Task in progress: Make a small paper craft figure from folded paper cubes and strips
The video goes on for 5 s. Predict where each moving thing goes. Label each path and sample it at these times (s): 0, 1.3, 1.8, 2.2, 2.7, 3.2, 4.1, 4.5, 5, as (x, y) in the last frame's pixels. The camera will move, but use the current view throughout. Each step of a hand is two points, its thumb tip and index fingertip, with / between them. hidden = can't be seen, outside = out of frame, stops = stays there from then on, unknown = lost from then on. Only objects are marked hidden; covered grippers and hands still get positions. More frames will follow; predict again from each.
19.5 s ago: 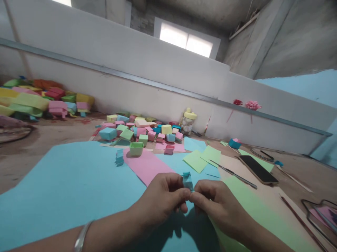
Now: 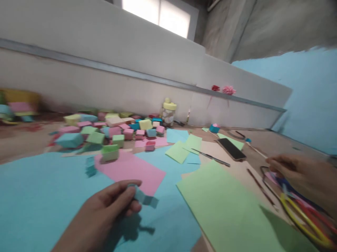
small light blue folded paper strip: (143, 197) (136, 188) (132, 191) (134, 188) (146, 202) (149, 198) (153, 201) (148, 209) (143, 211)
left hand: (137, 187)/(137, 185) (142, 188)/(144, 188) (138, 193)/(132, 198) (144, 194)/(140, 209) (137, 232)/(133, 238) (141, 207)/(144, 201) (144, 208)/(152, 195) (143, 209)/(143, 207) (136, 203)/(140, 197)
right hand: (268, 166)/(266, 168) (146, 196)/(154, 210) (150, 186)/(147, 204) (155, 192)/(163, 208) (155, 194)/(149, 189) (157, 197)/(158, 205) (158, 203)/(162, 204) (157, 211)/(154, 214) (159, 211)/(149, 209)

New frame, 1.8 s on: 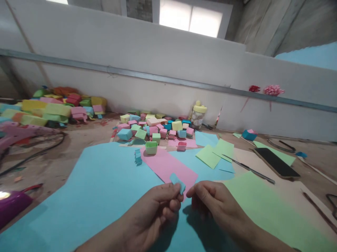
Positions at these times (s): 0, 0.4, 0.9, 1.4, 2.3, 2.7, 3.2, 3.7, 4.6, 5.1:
small light blue folded paper strip: (177, 183) (176, 181) (191, 197) (189, 194) (193, 198) (191, 204) (185, 205) (182, 210) (186, 203) (187, 198)
left hand: (181, 186)/(179, 190) (185, 190)/(183, 201) (182, 222)/(181, 226) (184, 200)/(187, 196) (188, 202)/(195, 192) (189, 203)/(188, 201) (180, 196)/(183, 191) (173, 201)/(183, 203) (181, 194)/(185, 199) (184, 190)/(185, 195)
right hand: (192, 183)/(187, 200) (197, 190)/(205, 208) (198, 193)/(191, 186) (197, 195)/(198, 203) (200, 201)/(204, 203) (200, 209)/(197, 210) (198, 209)/(190, 205) (197, 211)/(188, 211) (194, 212)/(187, 210) (193, 200)/(189, 193)

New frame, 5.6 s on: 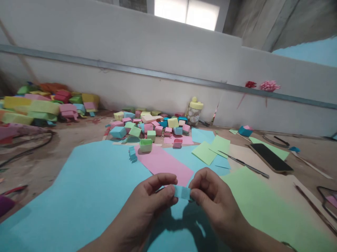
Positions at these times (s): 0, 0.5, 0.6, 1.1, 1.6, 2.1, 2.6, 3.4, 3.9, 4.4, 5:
small light blue folded paper strip: (182, 193) (183, 199) (184, 207) (199, 155) stops
left hand: (178, 186)/(175, 181) (176, 195)/(174, 192) (178, 201)/(179, 196) (171, 190)/(178, 192) (185, 217)/(192, 188) (174, 179)/(169, 177) (165, 169)/(167, 172) (168, 177)/(169, 182) (174, 183)/(173, 185) (173, 188)/(177, 193) (165, 165)/(157, 183)
right hand: (191, 192)/(196, 193) (195, 176)/(190, 173) (197, 174)/(193, 172) (206, 171)/(214, 187) (190, 187)/(179, 202) (198, 189)/(191, 161) (184, 199)/(167, 187) (186, 194)/(172, 184) (195, 179)/(184, 174) (188, 202)/(171, 188) (195, 183)/(182, 173)

